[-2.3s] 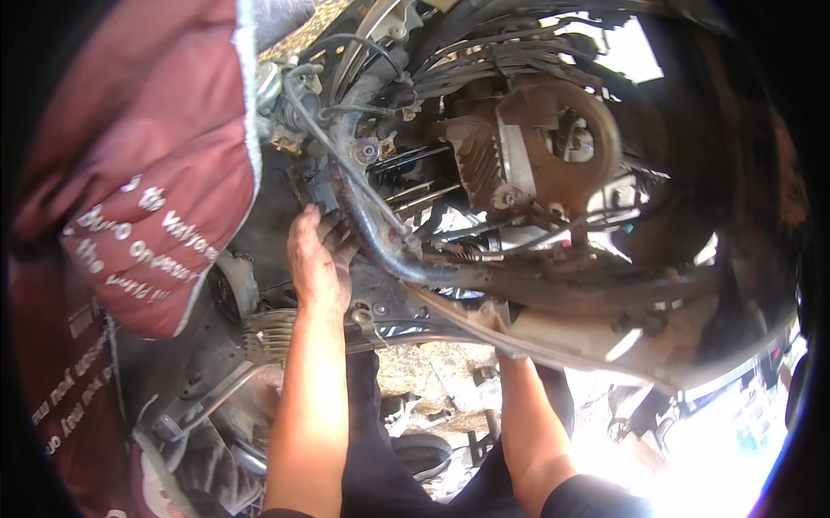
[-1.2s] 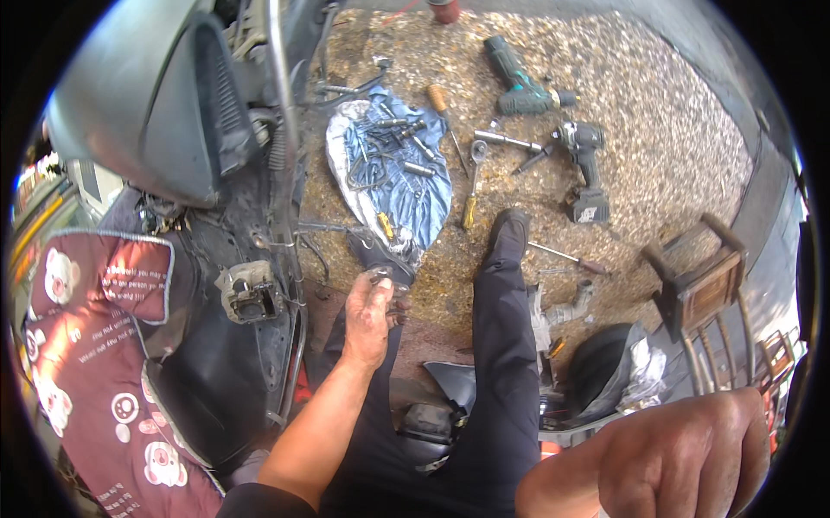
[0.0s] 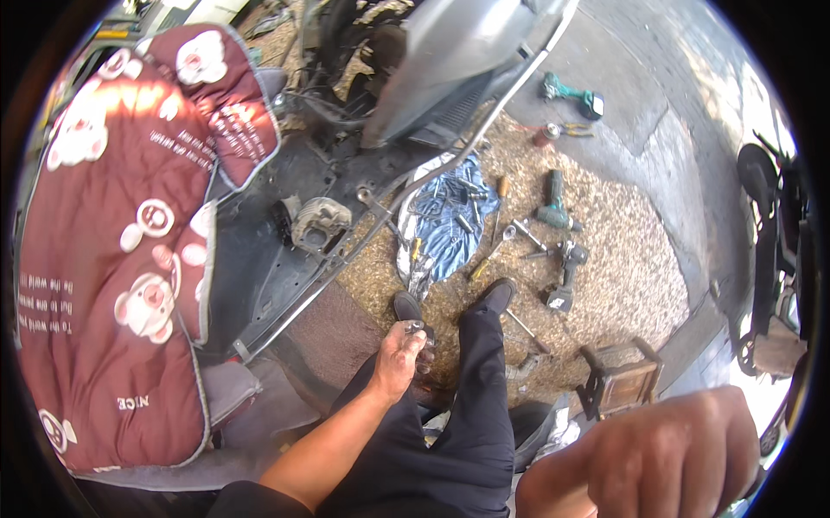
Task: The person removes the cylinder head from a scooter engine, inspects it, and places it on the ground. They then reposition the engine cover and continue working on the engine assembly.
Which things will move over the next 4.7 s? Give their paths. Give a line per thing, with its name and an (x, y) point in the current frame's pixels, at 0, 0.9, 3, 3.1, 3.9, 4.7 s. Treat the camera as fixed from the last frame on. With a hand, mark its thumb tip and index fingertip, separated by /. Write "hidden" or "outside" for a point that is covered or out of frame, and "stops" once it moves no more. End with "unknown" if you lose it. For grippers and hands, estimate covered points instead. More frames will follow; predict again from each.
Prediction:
small dark metal engine part: (420, 335) (289, 491) (181, 488) (180, 487) (189, 468) (174, 462)
left hand: (420, 334)/(423, 331) (295, 502)/(295, 480) (181, 494)/(180, 480) (180, 493)/(178, 479) (185, 469)/(188, 462) (171, 462)/(173, 457)
right hand: (738, 481)/(701, 493) (444, 354)/(470, 347) (399, 432)/(418, 434) (395, 434)/(413, 436) (292, 432)/(306, 431) (251, 432)/(256, 423)

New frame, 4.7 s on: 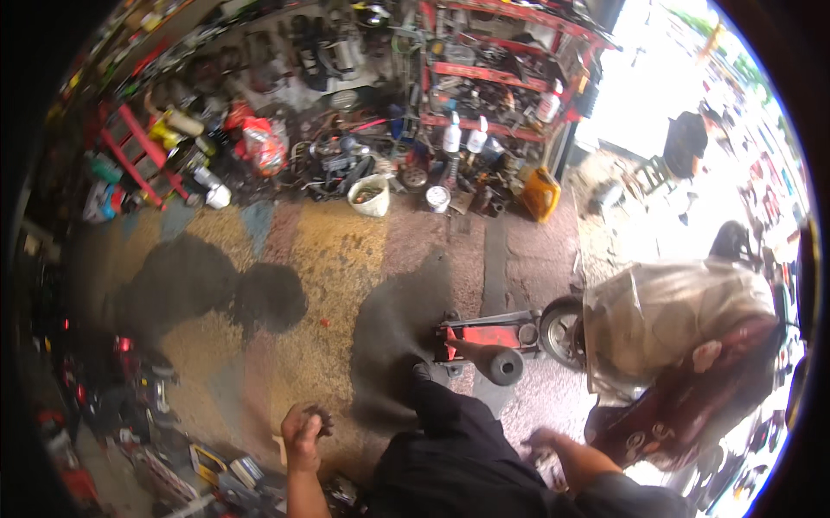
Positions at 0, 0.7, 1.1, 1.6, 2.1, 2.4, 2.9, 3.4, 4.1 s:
small dark metal engine part: (316, 420) (426, 412) (583, 463) outside (642, 492) (637, 448) (616, 456) (634, 462) (684, 474)
left hand: (314, 417)/(316, 406) (431, 413)/(435, 408) (583, 470)/(580, 465) outside (642, 497)/(636, 495) (639, 450)/(633, 448) (618, 457)/(613, 457) (635, 464)/(630, 466) (687, 478)/(680, 477)
right hand: (518, 452)/(525, 445) (508, 495)/(503, 496) outside outside (594, 517)/(591, 516) (635, 477)/(633, 476) (634, 466)/(632, 465) (619, 479)/(615, 478) (630, 511)/(625, 513)

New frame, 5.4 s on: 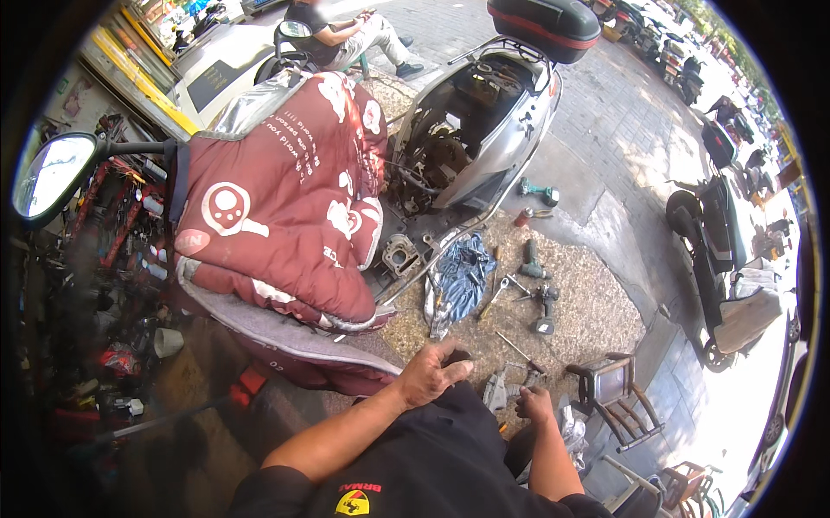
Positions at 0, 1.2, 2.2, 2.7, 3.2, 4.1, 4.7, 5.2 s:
small dark metal engine part: (458, 360) (465, 355) (493, 337) (462, 296) (473, 279) (492, 252) (451, 243) (430, 236)
left hand: (470, 366)/(468, 366) (475, 360)/(474, 362) (501, 340)/(496, 345) (470, 293)/(471, 298) (465, 244)/(465, 251) (496, 245)/(495, 254) (456, 237)/(459, 246) (428, 226)/(431, 233)
right hand: (521, 387)/(520, 394) (527, 374)/(525, 383) (549, 388)/(546, 396) (547, 358)/(545, 367) (567, 302)/(565, 311) (590, 327)/(589, 334) (576, 269)/(577, 279) (533, 222)/(538, 230)

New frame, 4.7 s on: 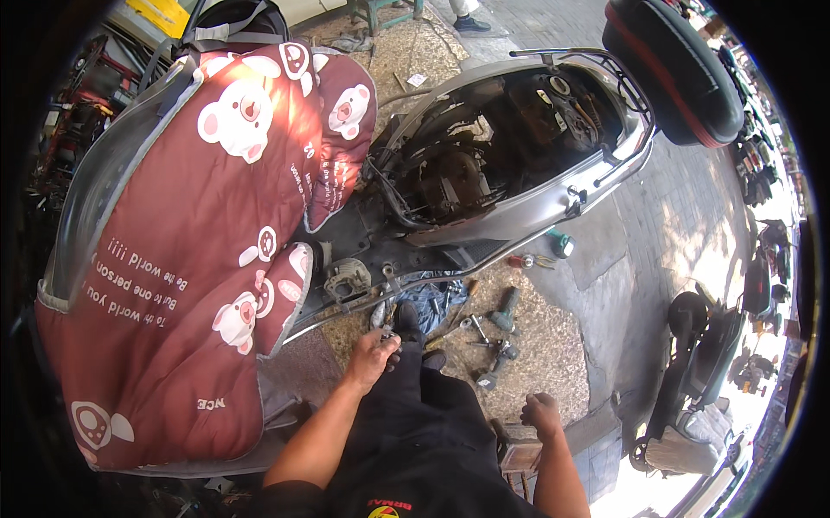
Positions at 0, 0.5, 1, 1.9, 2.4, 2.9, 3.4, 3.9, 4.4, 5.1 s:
small dark metal engine part: (388, 341) (370, 316) (372, 260) hidden hidden hidden hidden hidden hidden hidden
left hand: (396, 337)/(398, 345) (372, 302)/(374, 309) (373, 253)/(375, 259) (398, 230)/(398, 230) (391, 224)/(398, 227) (393, 232)/(393, 226) (404, 222)/(402, 220) (407, 216)/(408, 215) (400, 210)/(404, 212) (401, 226)/(401, 226)
right hand: (528, 395)/(524, 401) (509, 333)/(511, 341) (481, 320)/(484, 327) (456, 323)/(460, 330) (454, 326)/(457, 335) (453, 321)/(457, 326) (419, 196)/(422, 195) (417, 224)/(411, 221) (419, 227)/(419, 226) (416, 228)/(416, 228)

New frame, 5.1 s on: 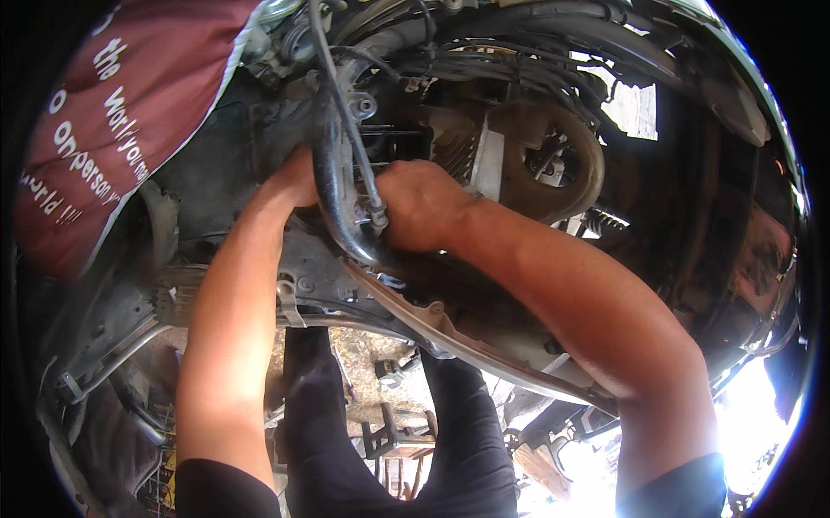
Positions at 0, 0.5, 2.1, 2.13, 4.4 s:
right hand: (380, 223)/(377, 215) (383, 221)/(374, 208) (357, 164)/(364, 153) (356, 164)/(363, 153) (432, 209)/(418, 193)

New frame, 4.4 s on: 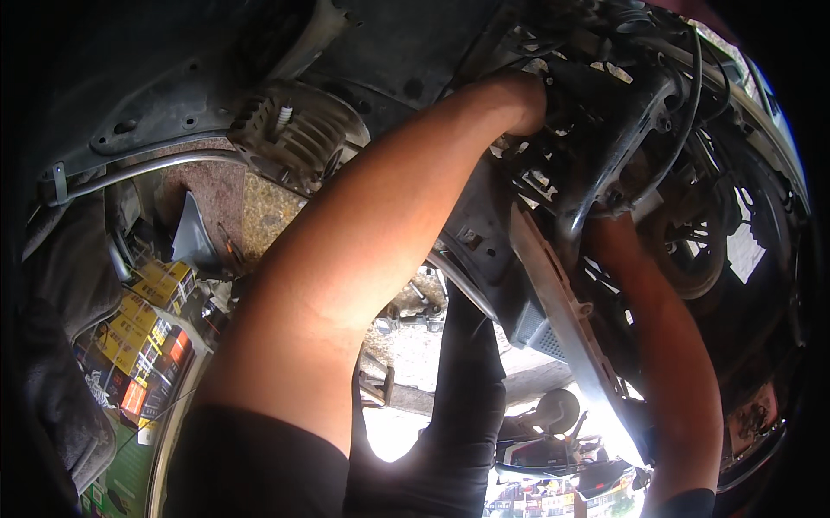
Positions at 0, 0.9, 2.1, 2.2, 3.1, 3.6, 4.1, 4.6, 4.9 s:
black cylinder head gasket: hidden hidden hidden hidden hidden hidden (475, 86) (192, 215) (162, 211)
long black cam chain guide: hidden hidden hidden hidden hidden hidden (535, 65) (398, 108) (254, 98)
left hand: (525, 114)/(521, 114) (530, 115)/(529, 110) (538, 119)/(534, 111) (538, 121)/(532, 111) (529, 119)/(513, 102) (525, 83)/(519, 88) (500, 50)/(475, 51) (214, 142)/(237, 131) (149, 174)/(168, 161)
right hand: (571, 209)/(569, 188) (539, 172)/(532, 151) (540, 179)/(538, 151) (556, 199)/(547, 178) (581, 187)/(582, 163) (581, 181)/(581, 157) (581, 194)/(580, 175) (563, 201)/(562, 170) (567, 189)/(559, 175)

